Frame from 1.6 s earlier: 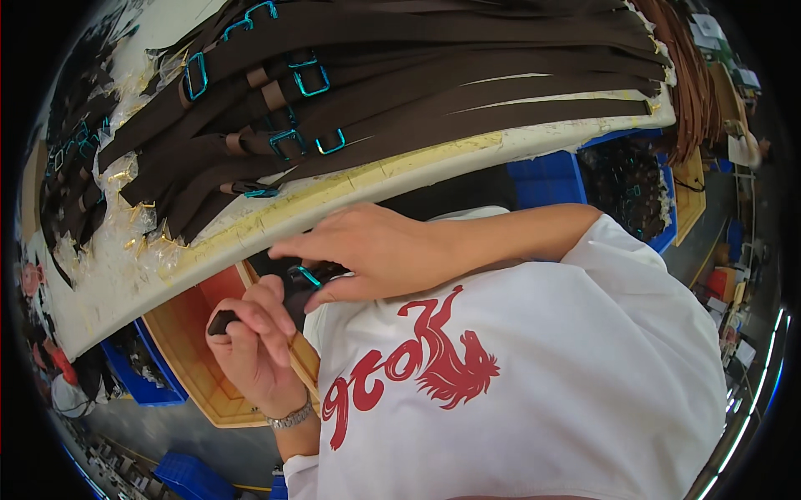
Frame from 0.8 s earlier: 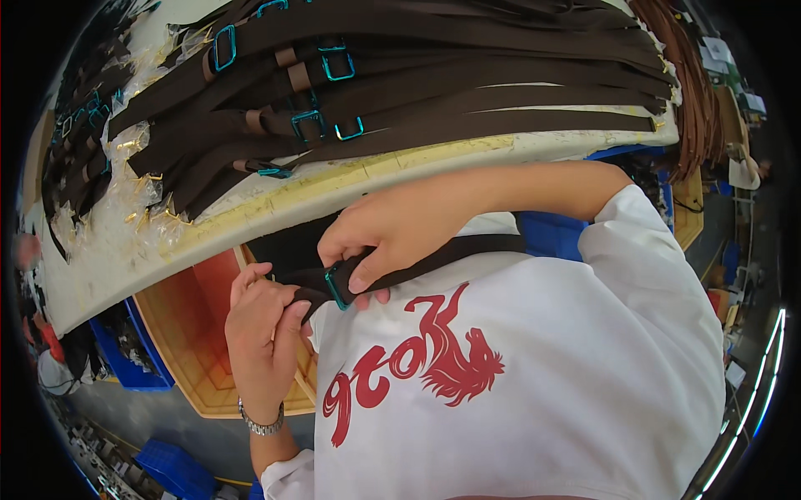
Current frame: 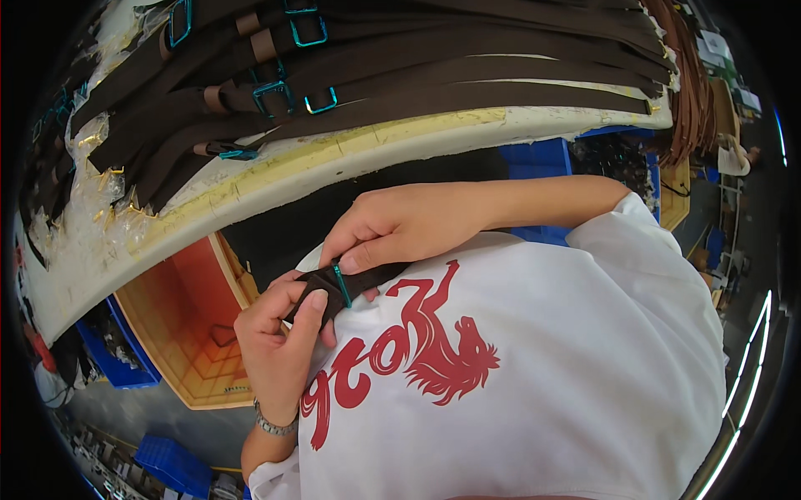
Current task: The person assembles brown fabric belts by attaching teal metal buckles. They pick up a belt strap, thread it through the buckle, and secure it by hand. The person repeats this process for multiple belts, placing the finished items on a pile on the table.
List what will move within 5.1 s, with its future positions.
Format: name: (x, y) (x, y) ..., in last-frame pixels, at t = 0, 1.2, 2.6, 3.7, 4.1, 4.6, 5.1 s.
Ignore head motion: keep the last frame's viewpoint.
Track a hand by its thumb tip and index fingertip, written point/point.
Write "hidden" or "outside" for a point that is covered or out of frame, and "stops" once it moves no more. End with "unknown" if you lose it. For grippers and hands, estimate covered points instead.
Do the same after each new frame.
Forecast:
brown fabric belt strap: (376, 275) (353, 270) (355, 271) (330, 298) (317, 282) (289, 297) (293, 313)
teal metal buckle: (342, 285) (314, 287) (324, 299) (321, 340) (281, 351) (281, 357) (291, 358)
left hand: (317, 293)/(323, 304) (302, 286)/(315, 302) (317, 302)/(328, 302) (241, 303)/(244, 282) (181, 337)/(206, 331) (199, 357)/(213, 345) (244, 322)/(256, 324)
right hand: (346, 275)/(343, 281) (348, 309)/(290, 266) (358, 322)/(322, 280) (343, 351)/(314, 312) (317, 254)/(305, 221) (232, 247)/(239, 273) (225, 302)/(211, 317)

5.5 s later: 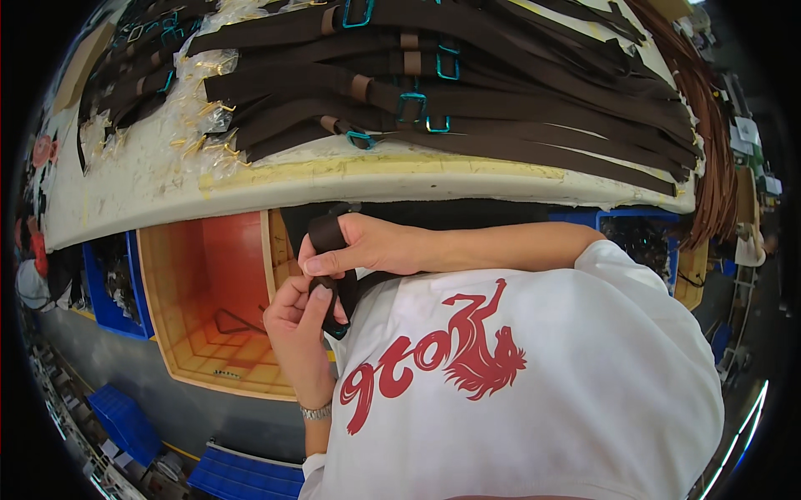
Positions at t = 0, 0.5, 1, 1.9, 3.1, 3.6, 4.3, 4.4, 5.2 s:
brown fabric belt strap: (357, 287) (359, 283) (352, 280) (350, 298) (332, 274) (333, 261) (324, 314) (327, 320) (367, 302)
left hand: (322, 282)/(327, 281) (343, 288)/(346, 291) (347, 255)/(351, 255) (308, 282)/(303, 260) (248, 270)/(287, 296) (254, 280)/(270, 302) (301, 327)/(287, 321) (323, 332)/(317, 315) (371, 306)/(372, 301)
right hand: (308, 268)/(316, 279) (314, 229)/(310, 243) (323, 220)/(324, 250) (315, 287)/(329, 303) (363, 286)/(349, 259) (372, 246)/(347, 216) (378, 309)/(381, 298) (379, 318)/(380, 308) (375, 290)/(399, 285)

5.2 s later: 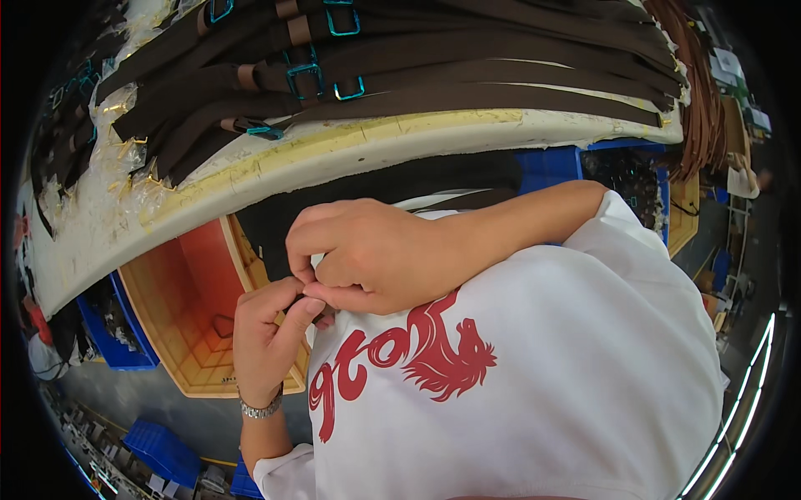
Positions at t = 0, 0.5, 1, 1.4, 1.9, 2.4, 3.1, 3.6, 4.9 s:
brown fabric belt strap: (313, 304) (337, 254) (327, 283) (378, 272) (407, 272) (478, 214) (428, 239) (584, 40) outside
teal metal buckle: hidden (329, 244) (294, 319) (345, 293) (342, 306) (373, 326) (433, 255) (155, 3) outside
left hand: (321, 306)/(324, 297) (306, 297)/(326, 298) (202, 282)/(216, 232) (366, 330)/(345, 261) (339, 343)/(319, 299) (356, 362)/(340, 324) (252, 262)/(249, 282) unknown
right hand: (313, 293)/(341, 281) (307, 285)/(325, 256) (341, 336)/(363, 337) (369, 313)/(411, 318) (467, 288)/(485, 265) (382, 350)/(393, 332) (392, 242)/(430, 267) (715, 144)/(707, 155) outside

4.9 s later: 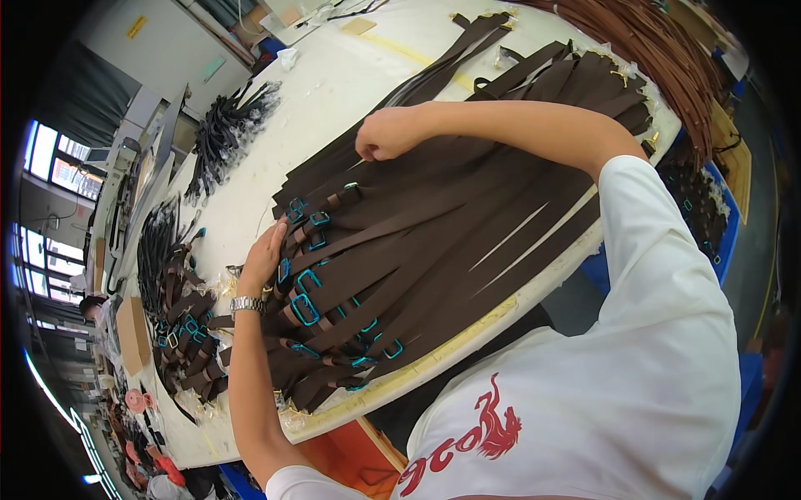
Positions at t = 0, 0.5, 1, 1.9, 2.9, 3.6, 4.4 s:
brown fabric belt strap: (376, 127) (360, 110) (305, 113) (429, 449) (411, 439) (406, 433) (396, 389)
teal metal buckle: hidden hidden hidden (213, 406) (192, 362) (336, 422) (381, 420)
left hand: (278, 228)/(282, 221) (286, 220)/(283, 214) (119, 240)/(132, 220) (314, 422)/(349, 428) (188, 379)/(182, 364) (338, 431)/(335, 414) (394, 428)/(367, 403)
right hand: (381, 159)/(373, 156) (326, 129)/(325, 124) (356, 104)/(358, 90) (547, 378)/(526, 341) (340, 459)/(359, 469) (338, 429)/(347, 434) (380, 417)/(391, 416)

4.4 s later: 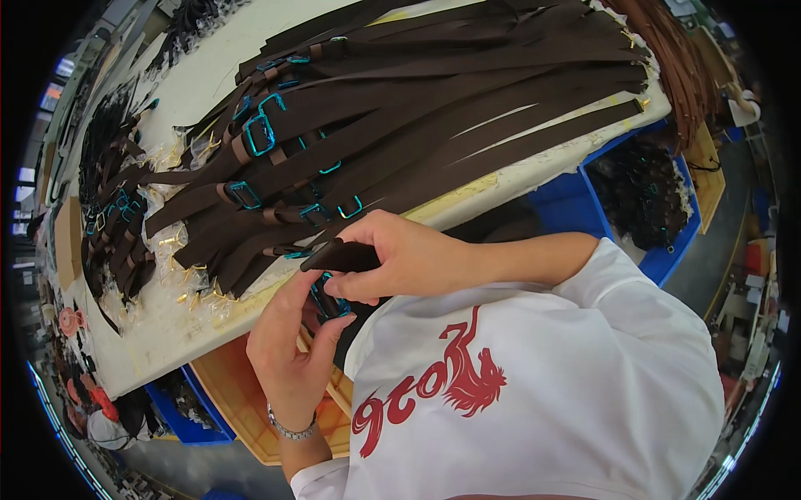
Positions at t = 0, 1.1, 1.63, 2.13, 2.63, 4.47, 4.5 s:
brown fabric belt strap: (350, 256) (398, 319) (390, 315) (386, 311) (375, 338) (409, 319) (409, 320)
teal metal buckle: (329, 297) (369, 337) (362, 331) (355, 328) (352, 341) (390, 342) (390, 343)
left hand: (342, 317)/(312, 273) (378, 358)/(361, 313) (376, 356)/(360, 313) (364, 345)/(345, 313) (341, 356)/(334, 347) (375, 352)/(382, 360) (377, 354)/(383, 362)
right hand: (329, 289)/(342, 294) (385, 334)/(394, 352) (375, 334)/(386, 348) (371, 334)/(389, 342) (353, 350)/(340, 322) (395, 338)/(397, 336) (396, 339)/(398, 337)

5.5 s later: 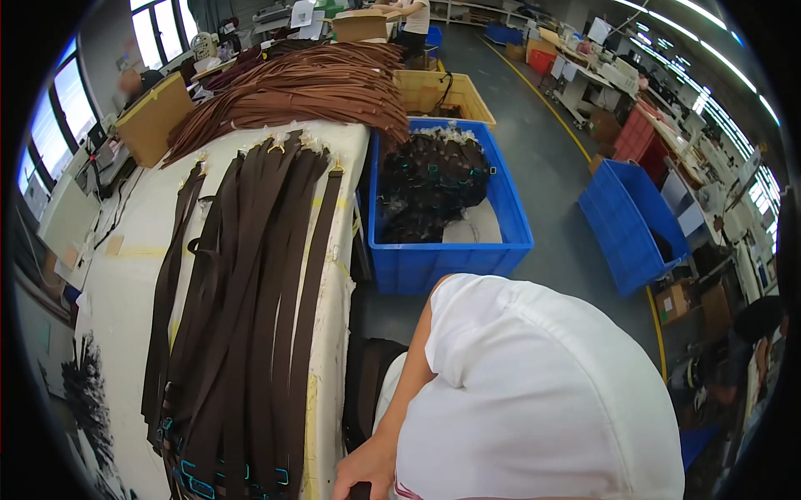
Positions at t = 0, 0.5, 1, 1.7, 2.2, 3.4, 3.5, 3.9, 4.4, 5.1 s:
brown fabric belt strap: (359, 491) (373, 489) (372, 489) outside outside outside outside outside outside outside

